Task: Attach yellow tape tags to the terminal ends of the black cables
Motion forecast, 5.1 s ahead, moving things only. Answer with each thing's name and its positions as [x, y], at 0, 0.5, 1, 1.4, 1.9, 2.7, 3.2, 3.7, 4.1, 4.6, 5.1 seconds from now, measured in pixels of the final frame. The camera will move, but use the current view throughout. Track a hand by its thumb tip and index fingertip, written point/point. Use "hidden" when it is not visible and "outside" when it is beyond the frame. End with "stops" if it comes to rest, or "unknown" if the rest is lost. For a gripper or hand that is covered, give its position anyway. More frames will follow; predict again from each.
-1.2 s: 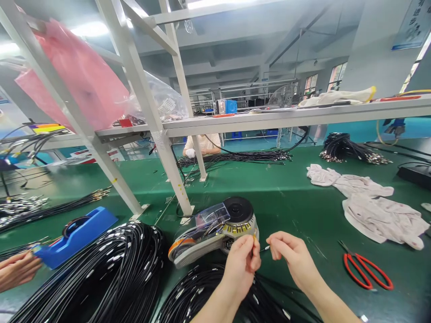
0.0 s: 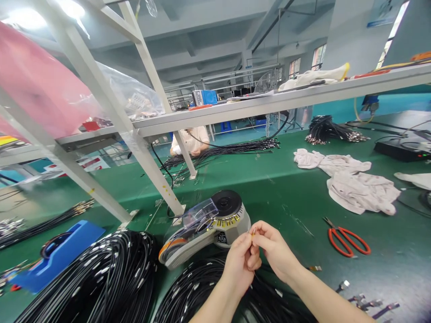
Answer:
right hand: [252, 237]/[254, 235] [252, 236]/[253, 235] [252, 236]/[253, 236] [253, 236]/[253, 235] [256, 232]/[254, 228] [255, 230]/[257, 240] [253, 229]/[250, 227] [254, 234]/[254, 232] stops

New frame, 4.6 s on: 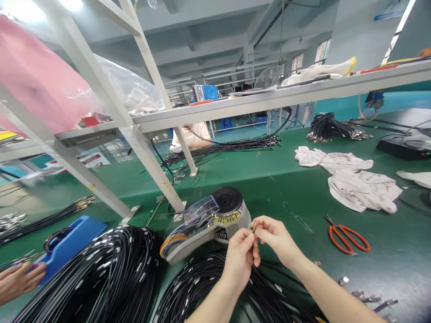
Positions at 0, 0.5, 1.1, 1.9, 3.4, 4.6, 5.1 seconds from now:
black cable with yellow tape tag: [254, 231] [255, 232] [253, 230] [257, 242] [253, 238] [258, 252] [257, 250]
left hand: [255, 231]/[254, 241] [256, 232]/[256, 241] [252, 232]/[251, 237] [258, 245]/[260, 251] [254, 242]/[258, 239] [257, 256]/[259, 263] [255, 254]/[253, 261]
right hand: [256, 230]/[253, 229] [256, 229]/[255, 231] [254, 224]/[255, 229] [256, 237]/[259, 239] [255, 239]/[256, 243] [261, 250]/[272, 261] [265, 244]/[271, 255]

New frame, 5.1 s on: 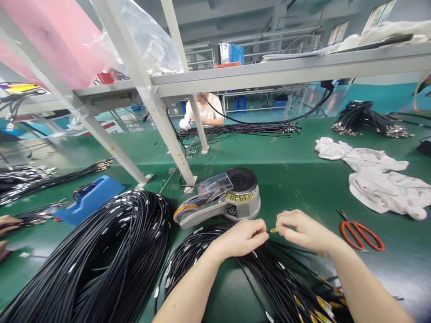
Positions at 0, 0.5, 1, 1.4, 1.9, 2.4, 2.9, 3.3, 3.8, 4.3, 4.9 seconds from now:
black cable with yellow tape tag: [271, 231] [267, 229] [268, 228] [267, 227] [270, 231] [263, 228] [258, 226] [255, 236] [236, 223] [230, 217] [224, 228]
left hand: [269, 234]/[265, 240] [266, 229]/[264, 239] [266, 229]/[263, 239] [267, 229]/[264, 238] [258, 235]/[257, 228] [205, 261]/[203, 240] [224, 258]/[217, 231] [225, 255]/[216, 239] [215, 237]/[214, 226] [208, 208]/[213, 210] [210, 237]/[212, 233]
right hand: [280, 228]/[285, 239] [275, 226]/[282, 238] [271, 227]/[279, 238] [270, 226]/[278, 238] unknown

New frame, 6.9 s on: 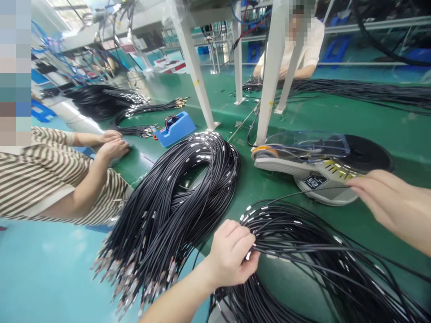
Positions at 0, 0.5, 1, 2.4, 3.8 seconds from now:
black cable with yellow tape tag: [358, 224] [385, 238] outside hidden hidden
smaller bundle of tagged black cables: [273, 229] hidden hidden [304, 232] [271, 189]

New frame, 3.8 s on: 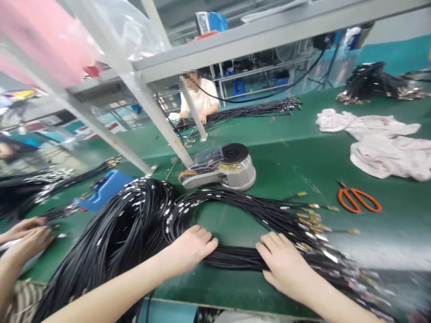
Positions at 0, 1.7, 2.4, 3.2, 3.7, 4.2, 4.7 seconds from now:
grey carousel tape dispenser: [222, 169] [226, 167] [236, 163] [233, 162] stops
left hand: [205, 246]/[214, 245] [213, 171]/[213, 172] [218, 158]/[223, 161] [230, 199]/[227, 191] [221, 172]/[220, 171] [238, 176]/[229, 171] [239, 187]/[237, 181]
right hand: [266, 264]/[260, 253] [247, 147]/[243, 150] [258, 148]/[255, 149] [274, 224]/[258, 199] [258, 187]/[263, 167] [256, 170]/[262, 148] [265, 171]/[263, 157]

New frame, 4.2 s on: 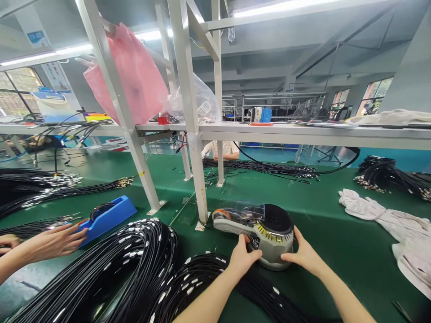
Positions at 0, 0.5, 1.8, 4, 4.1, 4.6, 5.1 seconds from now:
smaller bundle of tagged black cables: [209, 268] [209, 268] [206, 271] hidden [190, 276] [191, 257] [191, 253]
left hand: [261, 255]/[250, 243] [262, 274]/[260, 263] outside/[323, 300] [107, 320]/[120, 269] [108, 322]/[122, 270] outside outside
right hand: [282, 252]/[288, 221] [295, 258]/[291, 235] outside unknown

